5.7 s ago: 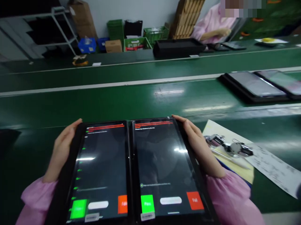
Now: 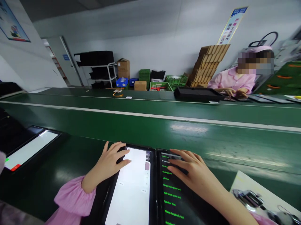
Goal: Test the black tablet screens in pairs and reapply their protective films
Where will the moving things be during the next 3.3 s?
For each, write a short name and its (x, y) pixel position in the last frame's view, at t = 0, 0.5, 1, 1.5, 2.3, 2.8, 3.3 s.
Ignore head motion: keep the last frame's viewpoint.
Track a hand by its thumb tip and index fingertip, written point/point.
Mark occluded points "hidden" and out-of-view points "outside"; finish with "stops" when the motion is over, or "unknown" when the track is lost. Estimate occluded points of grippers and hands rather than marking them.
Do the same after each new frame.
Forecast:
black tray with two tablets: (157, 195) (157, 195) (157, 195) (157, 195) (157, 195) (159, 178) (161, 164)
left hand: (128, 160)/(129, 152) (136, 161)/(136, 147) (148, 177)/(149, 162) (145, 178)/(146, 158) (141, 171)/(144, 156) unknown
right hand: (169, 166)/(167, 163) (169, 162)/(166, 159) (179, 163)/(174, 156) (200, 162)/(200, 148) (202, 169)/(204, 147) unknown

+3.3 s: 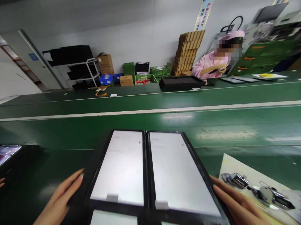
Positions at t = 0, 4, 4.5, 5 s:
black tray with two tablets: (148, 169) (188, 132) stops
black tray with two tablets: (148, 222) (148, 222) (135, 210) (144, 204)
clear protective film: hidden outside (168, 158) (176, 154)
left hand: (83, 163)/(86, 160) (158, 162)/(166, 155) (89, 175)/(91, 165) (93, 176)/(99, 161)
right hand: (206, 173)/(198, 166) outside (181, 153)/(180, 155) (189, 152)/(188, 152)

